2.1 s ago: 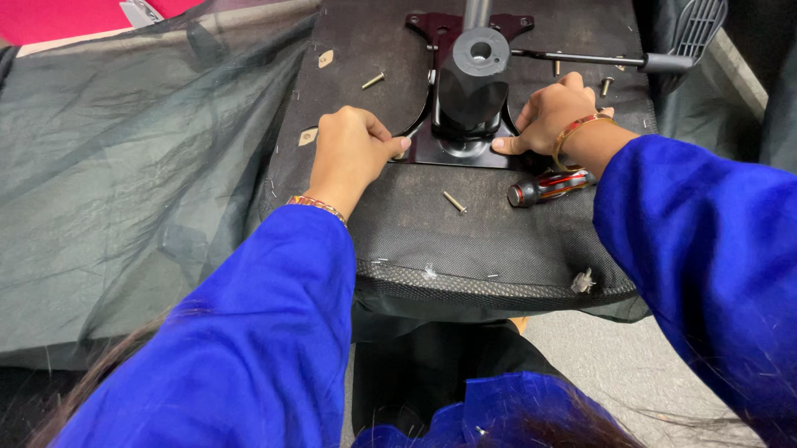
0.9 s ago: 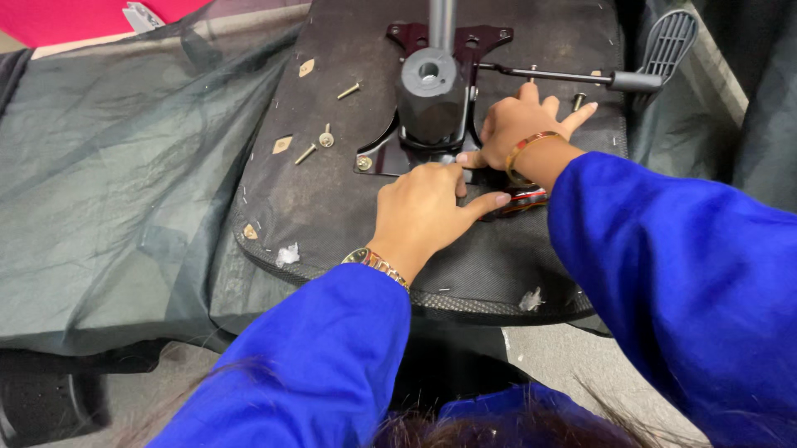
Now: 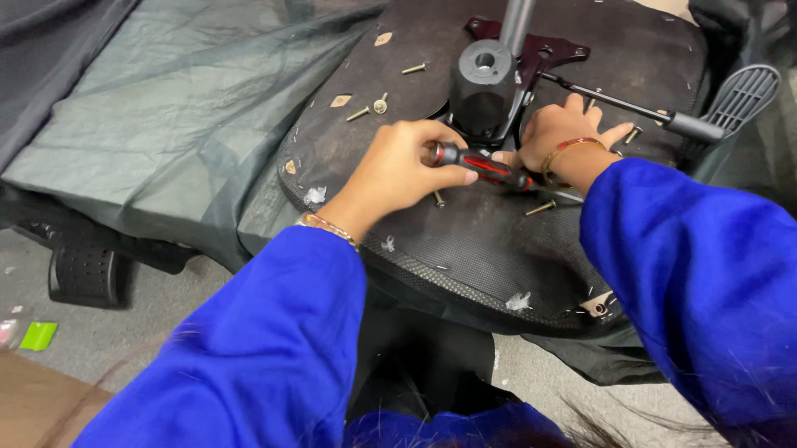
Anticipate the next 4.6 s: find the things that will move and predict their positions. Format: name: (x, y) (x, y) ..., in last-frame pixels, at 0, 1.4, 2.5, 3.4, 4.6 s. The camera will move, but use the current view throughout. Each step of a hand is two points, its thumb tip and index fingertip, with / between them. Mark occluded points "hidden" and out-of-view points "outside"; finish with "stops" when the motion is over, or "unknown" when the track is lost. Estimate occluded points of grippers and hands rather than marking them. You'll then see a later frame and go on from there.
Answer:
black and red screwdriver: (501, 173) (335, 39) (342, 47) (358, 55) (371, 32)
left hand: (469, 176)/(459, 149) outside outside outside outside
right hand: (491, 164)/(523, 144) (486, 162)/(526, 152) (482, 160)/(520, 149) (482, 167)/(517, 155) (481, 171)/(515, 163)

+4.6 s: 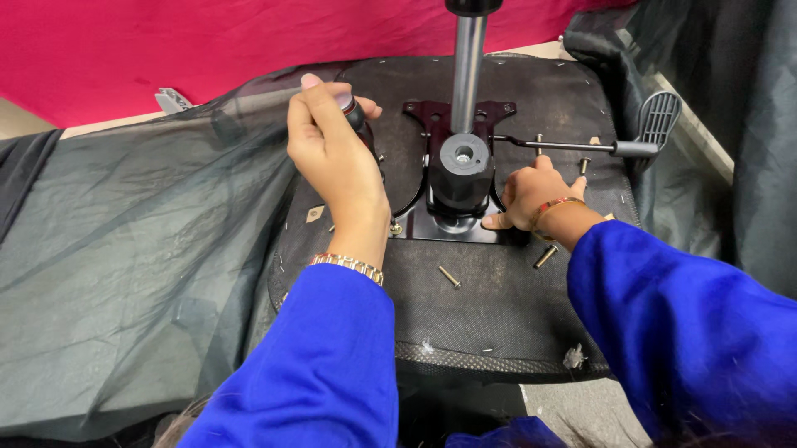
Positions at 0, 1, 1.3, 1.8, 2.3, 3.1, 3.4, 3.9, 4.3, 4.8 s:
black and red screwdriver: (367, 139) (386, 122) (365, 93) (385, 160) (392, 158) (359, 152) (342, 148) (340, 138) (330, 138) (363, 159)
brass screw with washer: (396, 228) (411, 225) (414, 223) (423, 225) (425, 220) (404, 212) (378, 217) (357, 217) (355, 217) (374, 224)
left hand: (309, 77)/(346, 98) (347, 63)/(370, 79) (386, 70)/(368, 87) (344, 87)/(350, 93) (366, 76)/(348, 101) (305, 98)/(327, 92) (297, 102)/(318, 91) (315, 86)/(326, 84) (314, 81)/(337, 117) (369, 73)/(375, 84)

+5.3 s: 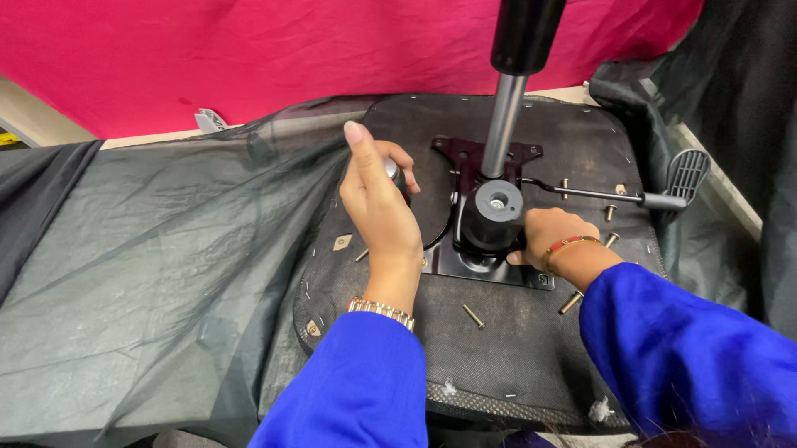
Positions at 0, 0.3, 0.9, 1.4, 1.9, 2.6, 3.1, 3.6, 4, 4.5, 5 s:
black and red screwdriver: (402, 189) (415, 172) (410, 158) (422, 184) (401, 174) (411, 208) (401, 203) (403, 202) (410, 204) (413, 192) (419, 193)
left hand: (366, 129)/(408, 165) (441, 118)/(427, 155) (439, 113)/(430, 147) (402, 119)/(419, 132) (434, 140)/(410, 157) (418, 148)/(412, 145) (368, 143)/(390, 145) (377, 142)/(391, 139) (395, 129)/(393, 141) (381, 133)/(410, 128) (394, 122)/(424, 137)

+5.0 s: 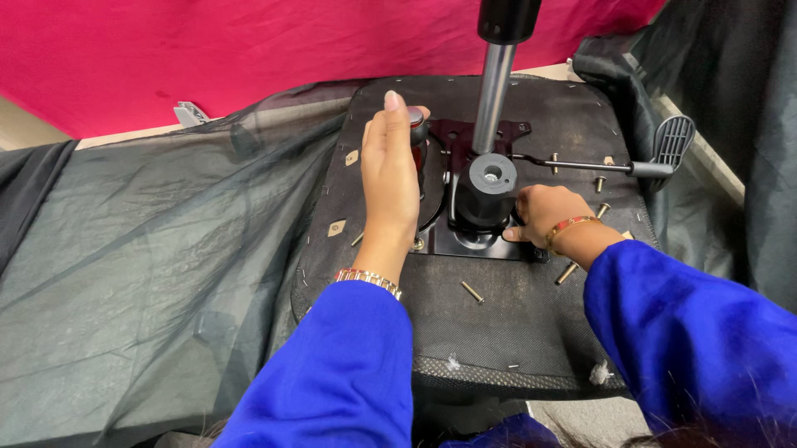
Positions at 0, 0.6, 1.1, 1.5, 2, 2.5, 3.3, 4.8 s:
black and red screwdriver: (420, 168) (405, 133) (396, 132) (389, 132) (409, 169) (380, 135) (408, 184) (406, 170)
left hand: (392, 95)/(421, 112) (427, 97)/(406, 117) (393, 98)/(413, 113) (407, 97)/(403, 111) (382, 104)/(405, 112) (397, 93)/(400, 120) (404, 104)/(411, 144) (369, 60)/(401, 112)

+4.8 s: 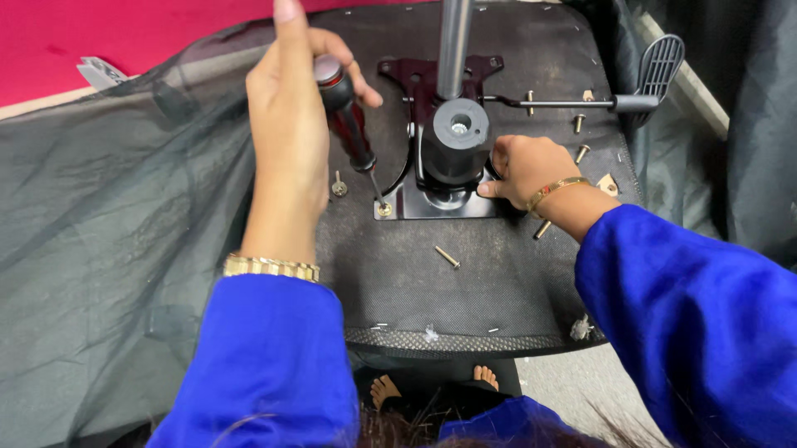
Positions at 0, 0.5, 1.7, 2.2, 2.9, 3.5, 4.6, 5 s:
black and red screwdriver: (355, 134) (385, 127) (373, 126) (367, 141) (370, 159) hidden hidden (347, 151)
left hand: outside/(340, 59) outside/(386, 59) outside/(364, 45) (379, 36)/(373, 59) (348, 48)/(350, 81) (238, 15)/(318, 71) outside/(379, 73) (336, 1)/(363, 54)

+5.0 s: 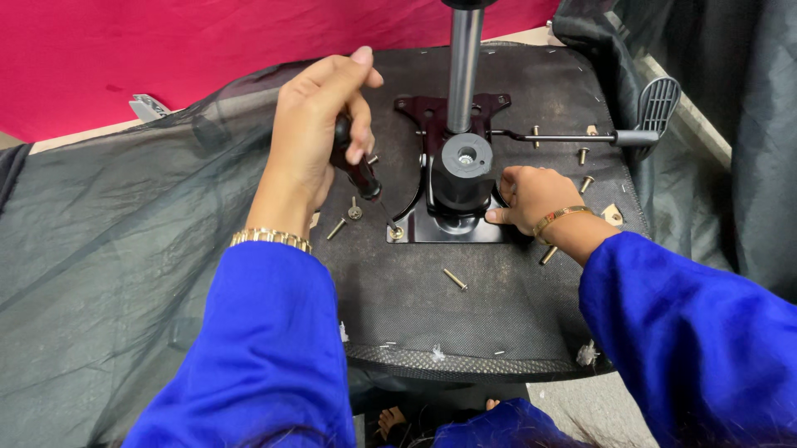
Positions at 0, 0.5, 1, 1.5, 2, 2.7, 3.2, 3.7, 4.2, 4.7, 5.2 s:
black and red screwdriver: (361, 173) (382, 165) (380, 163) (370, 151) (369, 162) (366, 170) (343, 182) (361, 164) (375, 144) (371, 140) (363, 146)
brass screw with washer: (396, 233) (397, 231) (398, 231) (392, 230) (390, 231) hidden hidden hidden (373, 212) (358, 208) (343, 203)
left hand: (354, 49)/(376, 91) (407, 57)/(367, 78) (409, 91)/(397, 59) (359, 75)/(348, 61) (337, 143)/(355, 127) (406, 228)/(390, 221) (399, 239)/(386, 233) (402, 227)/(404, 207) (382, 172)/(385, 161) (375, 181)/(381, 167) (378, 179)/(386, 169)
right hand: (488, 220)/(513, 203) (488, 221)/(516, 205) (507, 206)/(520, 189) (341, 165)/(260, 65) (353, 143)/(324, 119) (366, 173)/(320, 130) (327, 193)/(312, 136) (358, 157)/(325, 117) (349, 139)/(346, 95) (346, 135)/(349, 86) (323, 150)/(299, 108)

